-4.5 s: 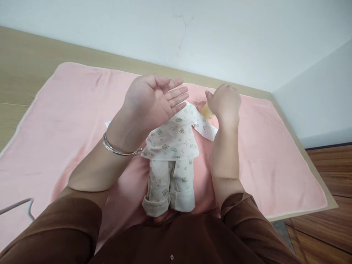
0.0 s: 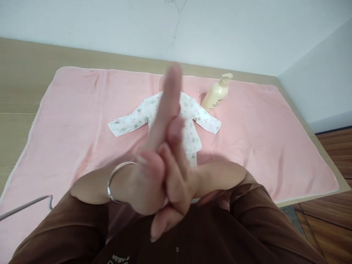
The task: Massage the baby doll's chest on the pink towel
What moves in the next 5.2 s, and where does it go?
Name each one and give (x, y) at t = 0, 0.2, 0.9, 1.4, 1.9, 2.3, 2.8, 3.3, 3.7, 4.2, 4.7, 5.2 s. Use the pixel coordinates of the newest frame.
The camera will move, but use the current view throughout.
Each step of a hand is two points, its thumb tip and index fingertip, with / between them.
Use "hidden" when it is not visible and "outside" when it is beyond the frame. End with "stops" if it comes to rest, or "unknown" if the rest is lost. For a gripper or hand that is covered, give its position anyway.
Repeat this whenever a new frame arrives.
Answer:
baby doll in white printed pajamas: (188, 136) (188, 136) (173, 135) stops
right hand: (132, 228)/(119, 155) (160, 178)/(133, 128) (174, 106)/(177, 95) (173, 110)/(177, 97) (174, 110)/(178, 97) (175, 107)/(178, 95) (174, 112)/(178, 101) (174, 112)/(177, 101) (172, 114)/(176, 102) (174, 111)/(177, 100) (172, 110)/(176, 98) (172, 109)/(176, 97)

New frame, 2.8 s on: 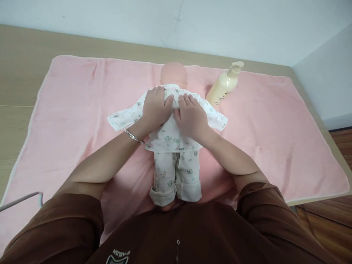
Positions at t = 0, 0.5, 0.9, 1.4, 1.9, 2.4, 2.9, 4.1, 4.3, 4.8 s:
left hand: (172, 96)/(170, 93) (172, 98)/(168, 99) (172, 97)/(165, 102) (174, 99)/(171, 100) (171, 93)/(166, 90) (170, 93)/(168, 90) (173, 101)/(171, 96) (170, 100)/(170, 96) (171, 97)/(169, 92) (171, 98)/(168, 95)
right hand: (176, 106)/(181, 93) (176, 106)/(180, 94) (174, 108)/(178, 94) (176, 105)/(180, 92) (174, 104)/(179, 90) (175, 102)/(178, 89) (179, 95)/(180, 91) (179, 100)/(178, 97) stops

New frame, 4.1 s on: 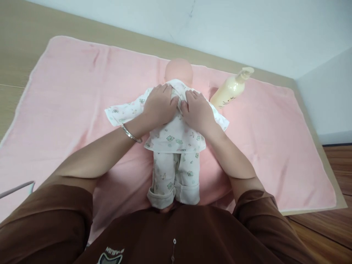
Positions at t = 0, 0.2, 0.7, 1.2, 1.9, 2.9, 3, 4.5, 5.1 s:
right hand: (184, 99)/(183, 96) (182, 99)/(185, 92) (182, 100)/(183, 97) (182, 95)/(184, 97) (177, 97)/(180, 99) (181, 94)/(186, 95) (180, 94)/(186, 96) (181, 103)/(184, 100) (182, 100)/(182, 93)

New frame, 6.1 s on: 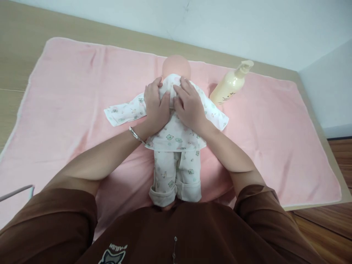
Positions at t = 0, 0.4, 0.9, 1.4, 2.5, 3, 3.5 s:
left hand: (169, 88)/(163, 76) (171, 88)/(167, 81) (171, 94)/(173, 87) (223, 56)/(227, 57) (203, 55)/(219, 67) (120, 26)/(163, 26) outside
right hand: (177, 96)/(172, 82) (177, 96)/(172, 80) (175, 103)/(173, 88) (242, 70)/(239, 48) (239, 61)/(233, 59) (247, 62)/(237, 58) (232, 51)/(239, 37)

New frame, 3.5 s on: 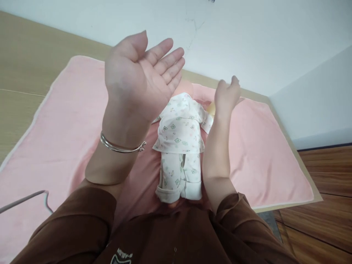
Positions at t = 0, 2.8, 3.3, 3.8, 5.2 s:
right hand: (223, 81)/(227, 73) (188, 118)/(170, 65) unknown

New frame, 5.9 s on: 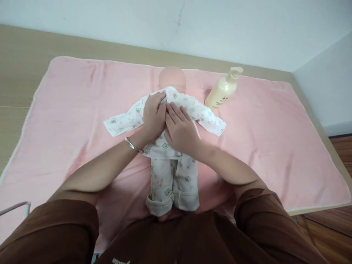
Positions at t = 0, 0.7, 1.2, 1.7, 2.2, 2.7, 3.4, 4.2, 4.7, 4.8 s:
left hand: (163, 103)/(169, 95) (176, 112)/(172, 98) (174, 111)/(171, 100) (174, 112)/(171, 99) (168, 106)/(167, 95) (171, 105)/(164, 94) (170, 110)/(170, 96) (168, 106)/(169, 97) (169, 107)/(167, 94) (171, 110)/(168, 96)
right hand: (167, 124)/(163, 108) (180, 105)/(180, 96) (177, 108)/(181, 97) (177, 108)/(181, 94) (174, 109)/(179, 95) (174, 111)/(178, 97) (176, 113)/(173, 98) (174, 116)/(174, 99) (176, 115)/(172, 99) (178, 112)/(175, 97)

